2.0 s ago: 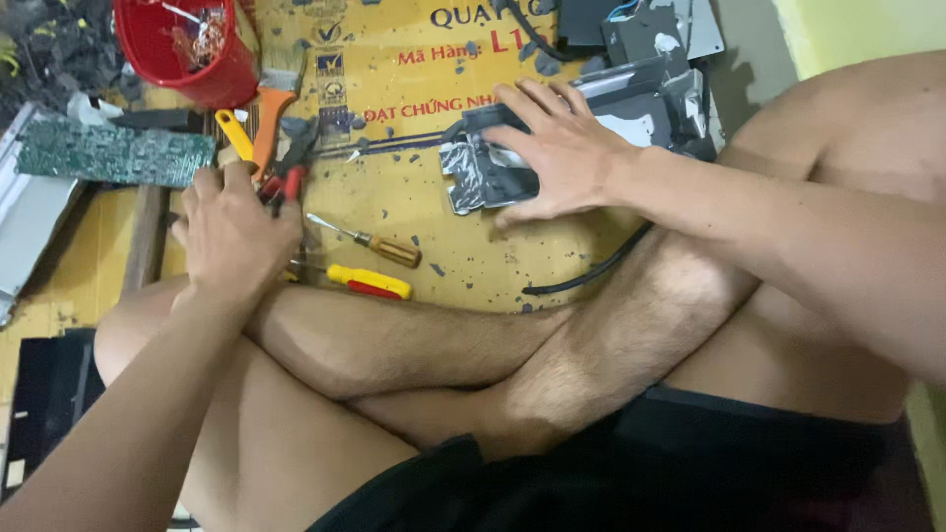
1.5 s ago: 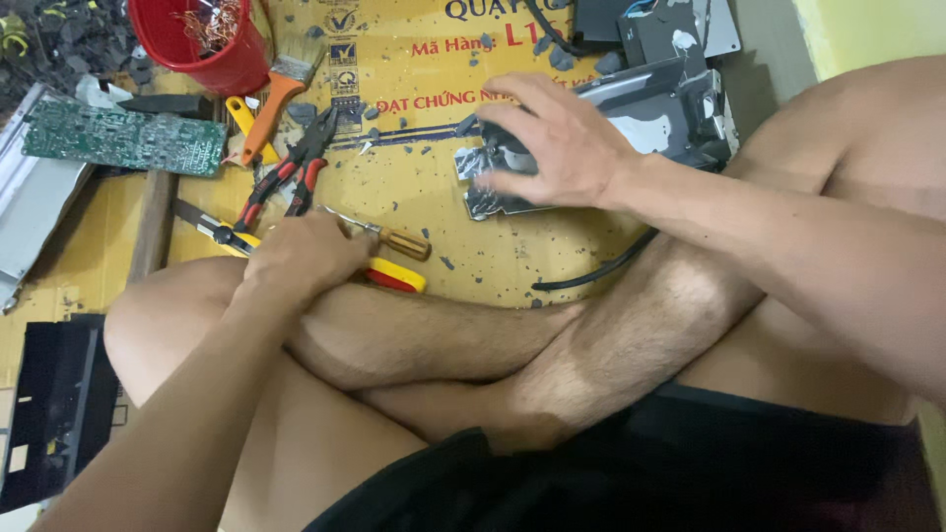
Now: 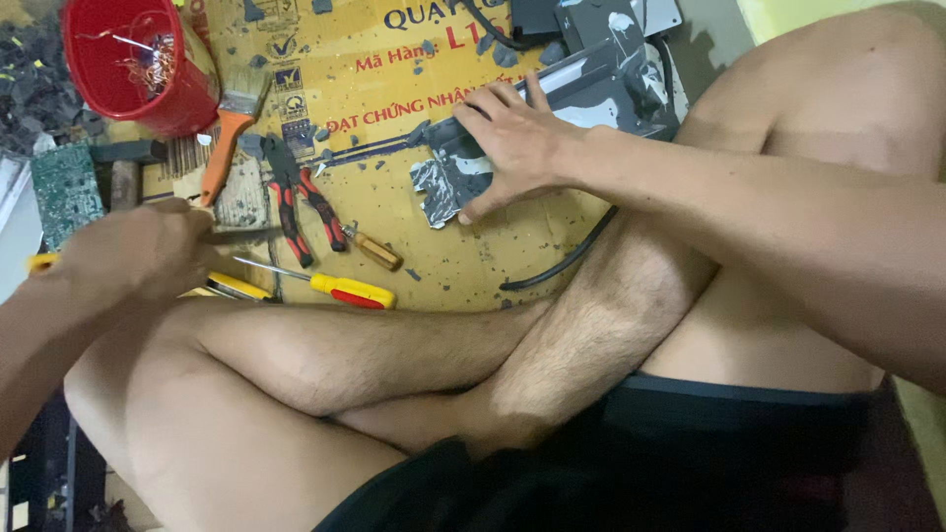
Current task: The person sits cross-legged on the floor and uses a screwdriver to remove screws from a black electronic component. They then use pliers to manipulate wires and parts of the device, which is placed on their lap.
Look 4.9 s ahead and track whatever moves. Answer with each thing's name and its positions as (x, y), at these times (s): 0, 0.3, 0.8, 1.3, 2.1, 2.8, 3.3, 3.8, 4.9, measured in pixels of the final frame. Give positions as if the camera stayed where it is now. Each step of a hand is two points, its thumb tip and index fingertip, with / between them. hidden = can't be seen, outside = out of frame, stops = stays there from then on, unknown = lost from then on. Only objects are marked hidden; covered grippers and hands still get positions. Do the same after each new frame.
yellow-handled knife: (155, 248) (174, 269) (306, 238) (246, 233) (314, 233) (325, 234) (321, 234) (330, 245) (323, 244)
red and black pliers: (294, 192) (294, 192) (294, 161) (294, 155) (288, 167) stops
wooden-handled screwdriver: (359, 239) (359, 239) (376, 206) (325, 182) (312, 208) stops
left hand: (232, 256)/(196, 252) (311, 250)/(226, 274) (355, 226)/(336, 218) (288, 227)/(303, 216) (403, 194)/(371, 219) (411, 209)/(389, 226) (407, 206)/(385, 224) (418, 206)/(397, 232) (409, 200)/(385, 230)
right hand: (462, 228)/(455, 108) (458, 245)/(444, 127) (454, 245)/(437, 130) (456, 259)/(436, 140) (453, 258)/(437, 141) (458, 251)/(436, 142) (456, 251)/(435, 140) (467, 244)/(437, 139) (459, 246)/(437, 138)

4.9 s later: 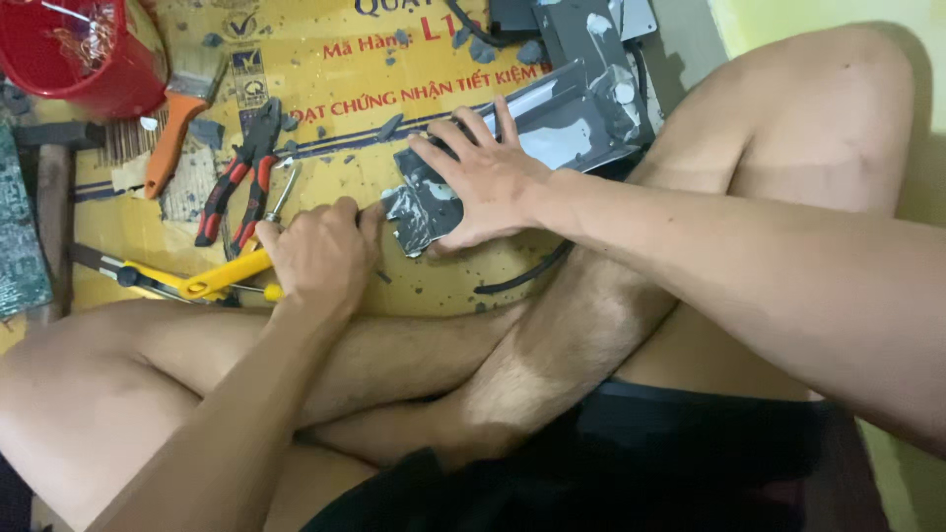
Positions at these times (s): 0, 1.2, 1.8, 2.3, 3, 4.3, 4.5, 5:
left hand: (380, 205)/(354, 235) (366, 197)/(339, 232) (395, 211)/(361, 252) (375, 202)/(344, 238) (377, 214)/(358, 233) (373, 194)/(353, 210) (382, 213)/(366, 231) (373, 194)/(358, 207)

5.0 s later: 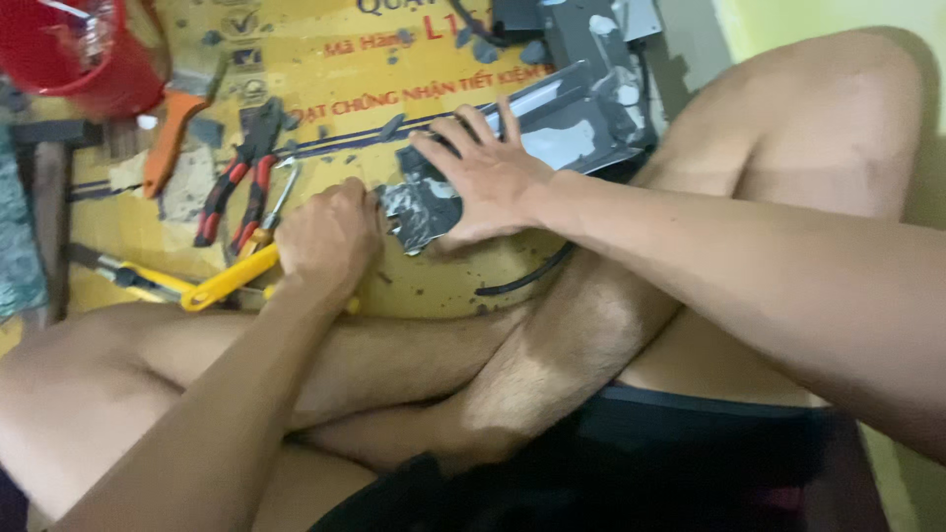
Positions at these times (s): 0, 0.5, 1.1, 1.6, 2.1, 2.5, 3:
left hand: (374, 196)/(359, 209) (382, 200)/(362, 220) (375, 199)/(359, 209) (389, 205)/(376, 214) stops

